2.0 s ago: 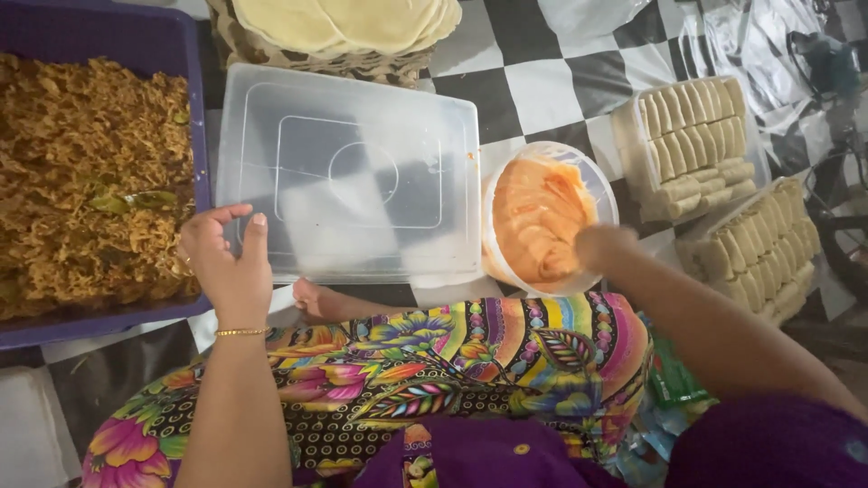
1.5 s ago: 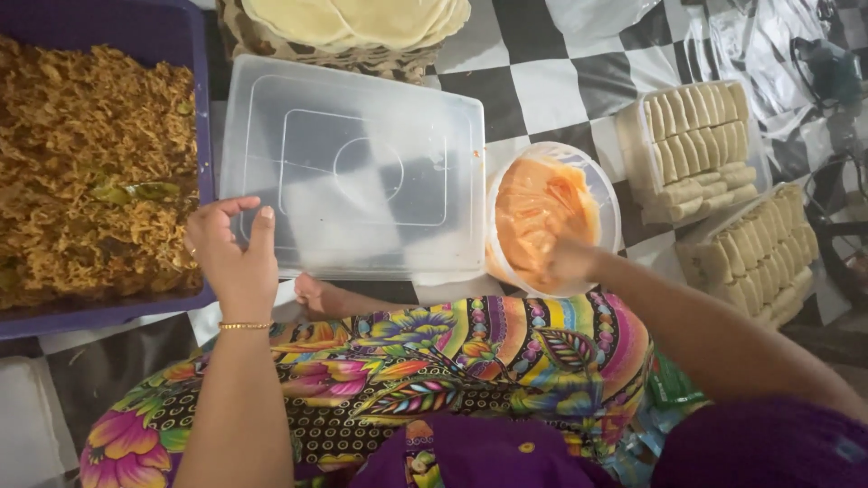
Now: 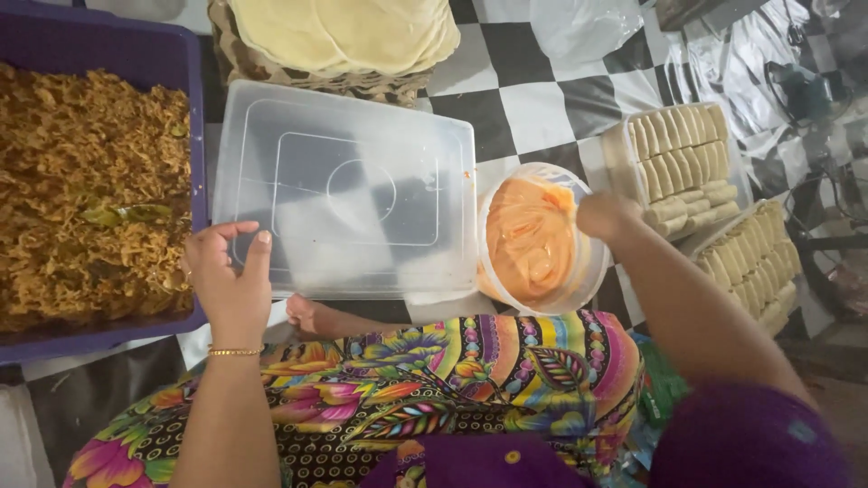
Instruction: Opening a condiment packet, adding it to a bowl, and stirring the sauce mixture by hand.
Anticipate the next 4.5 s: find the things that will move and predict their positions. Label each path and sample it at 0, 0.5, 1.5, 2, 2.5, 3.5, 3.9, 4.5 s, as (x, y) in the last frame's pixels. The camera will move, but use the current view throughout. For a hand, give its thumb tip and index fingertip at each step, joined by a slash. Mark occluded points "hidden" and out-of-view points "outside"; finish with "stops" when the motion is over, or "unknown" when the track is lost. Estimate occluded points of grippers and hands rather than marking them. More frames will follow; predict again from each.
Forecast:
metal spoon: (570, 207) hidden hidden hidden (558, 286) (585, 242) (605, 223) (601, 243)
left hand: (266, 235)/(255, 231) (269, 234)/(258, 229) (277, 233)/(265, 228) (275, 232)/(262, 224) (265, 230)/(254, 225) (296, 247)/(273, 224) (342, 344)/(342, 325) (347, 357)/(348, 331)
right hand: (586, 215)/(589, 222) (537, 225)/(543, 230) (512, 233)/(516, 235) (534, 196)/(539, 203) (573, 280)/(568, 276) (599, 244)/(601, 254) (615, 255)/(645, 248) (610, 243)/(633, 271)

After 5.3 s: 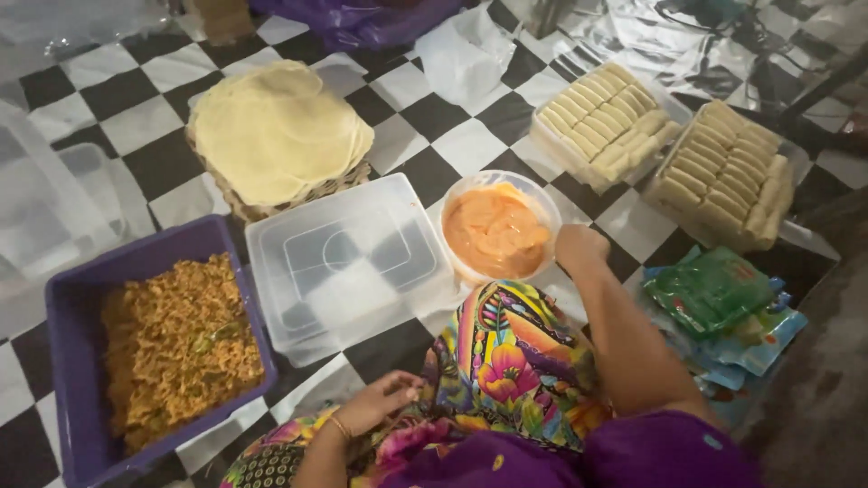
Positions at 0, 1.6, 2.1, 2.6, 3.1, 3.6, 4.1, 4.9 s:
metal spoon: (545, 244) (511, 191) (481, 214) (506, 236) (484, 209) (480, 199) (477, 188) (509, 180)
clear plastic box with flat top: (350, 266) (342, 281) (334, 293) stops
left hand: (412, 391)/(416, 385) (362, 329)/(339, 305) (375, 326)/(351, 308) (341, 303)/(333, 302) (264, 289)/(257, 284) (262, 285)/(255, 282) stops
right hand: (568, 242)/(571, 246) (538, 210)/(546, 216) (515, 230)/(519, 234) (538, 240)/(543, 244) (516, 227)/(525, 233) (482, 223)/(486, 231) (508, 199)/(513, 197) (545, 191)/(546, 181)

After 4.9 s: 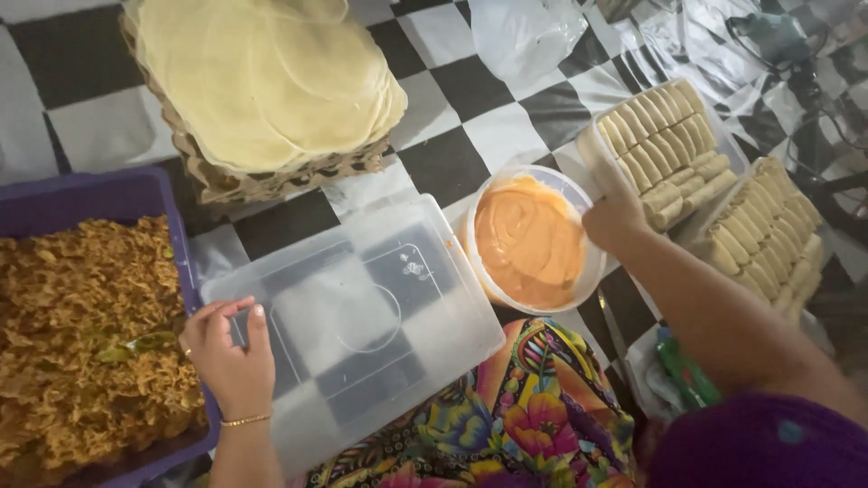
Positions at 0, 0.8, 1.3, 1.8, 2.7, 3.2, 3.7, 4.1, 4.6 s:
metal spoon: (582, 218) (525, 288) stops
open empty clear plastic container: hidden outside outside outside (629, 226) (621, 216) (667, 319) (640, 344) (618, 324)
left hand: (258, 316)/(251, 308) (226, 335)/(217, 325) (213, 336)/(195, 323) (270, 304)/(259, 297) (337, 335)/(349, 306) (514, 341)/(516, 340) (569, 355)/(559, 352) (559, 356)/(547, 349) (528, 366)/(524, 350)
right hand: (593, 221)/(595, 208) (564, 281)/(559, 266) outside outside (677, 383)/(672, 349) (724, 372)/(720, 372) (679, 400)/(679, 397) (651, 409)/(662, 407) (681, 341)/(689, 342)

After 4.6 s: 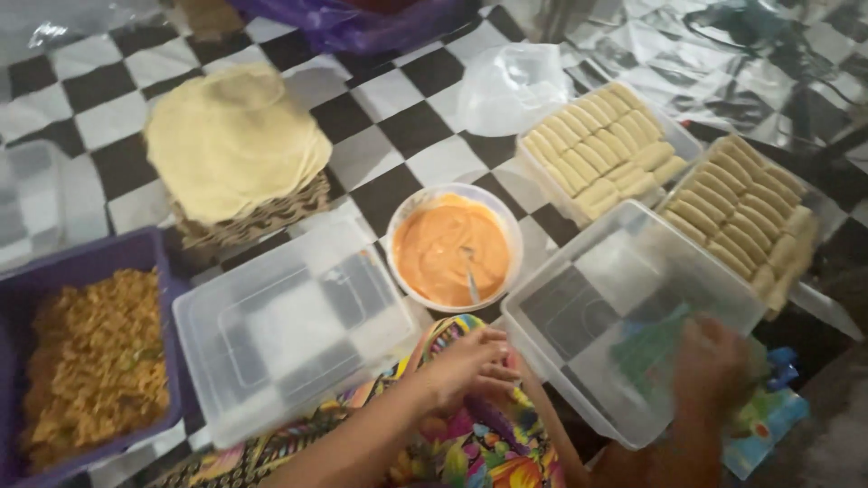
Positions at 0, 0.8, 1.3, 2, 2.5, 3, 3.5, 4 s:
metal spoon: (471, 275) (459, 245) (463, 216) hidden hidden hidden hidden hidden
open empty clear plastic container: (627, 319) (641, 305) stops
left hand: (500, 350)/(508, 341) (284, 360)/(260, 339) (169, 333)/(163, 324) (170, 324)/(166, 319) (178, 325)/(174, 320) (178, 324)/(176, 320) (187, 325)/(184, 322) (190, 323)/(188, 320)
right hand: (692, 329)/(704, 330) (486, 251)/(490, 252) (493, 216)/(499, 220) (434, 253)/(438, 252) (425, 261)/(432, 261) (437, 274)/(444, 275) (455, 287)/(459, 283) (458, 286)/(467, 280)

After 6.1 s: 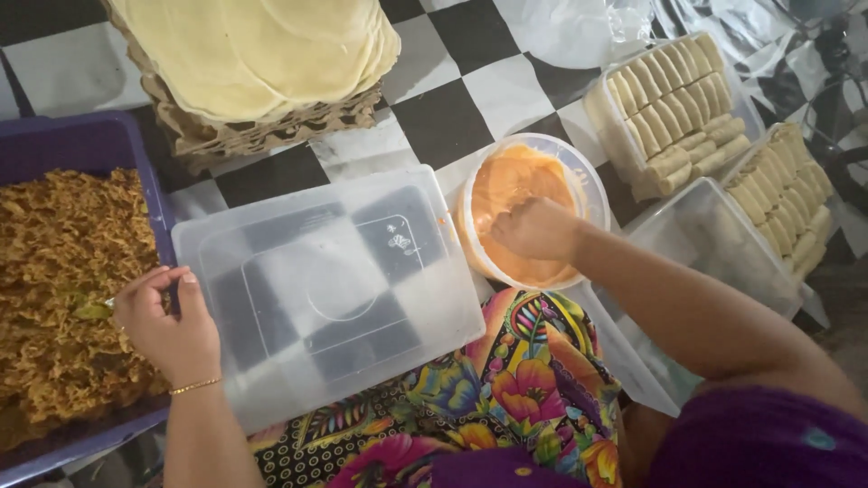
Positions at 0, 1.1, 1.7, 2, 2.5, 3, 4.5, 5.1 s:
metal spoon: hidden (586, 221) (560, 265) (588, 217) (576, 254) (545, 233) (565, 190) (579, 218)
right hand: (510, 236)/(514, 233) (606, 233)/(614, 239) (556, 268)/(567, 262) (606, 232)/(613, 234) (588, 258)/(594, 251) (553, 240)/(554, 244) (573, 201)/(573, 202) (581, 237)/(583, 231)

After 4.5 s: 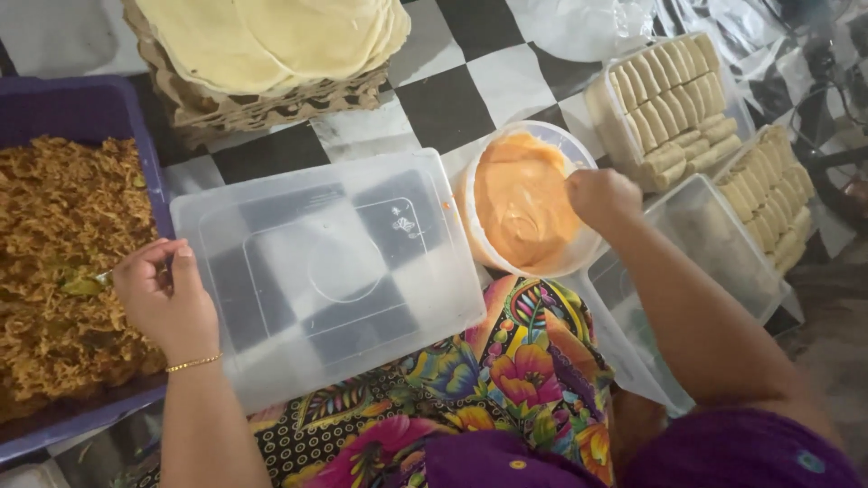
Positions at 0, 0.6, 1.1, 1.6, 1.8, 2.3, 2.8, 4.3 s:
metal spoon: (567, 180) (578, 210) (539, 249) (551, 207) (579, 215) (561, 155) (548, 140) (539, 209)
left hand: (182, 252)/(181, 250) (175, 251)/(173, 248) (180, 248)/(177, 246) (182, 248)/(180, 246) (180, 248)/(179, 244) (185, 243)/(181, 241) (180, 244)/(180, 240) (162, 458)/(126, 460)
right hand: (575, 192)/(574, 194) (579, 228)/(581, 222) (553, 252)/(537, 250) (545, 237)/(564, 233) (583, 234)/(594, 234) (573, 167)/(575, 175) (576, 152)/(578, 160) (548, 219)/(541, 224)

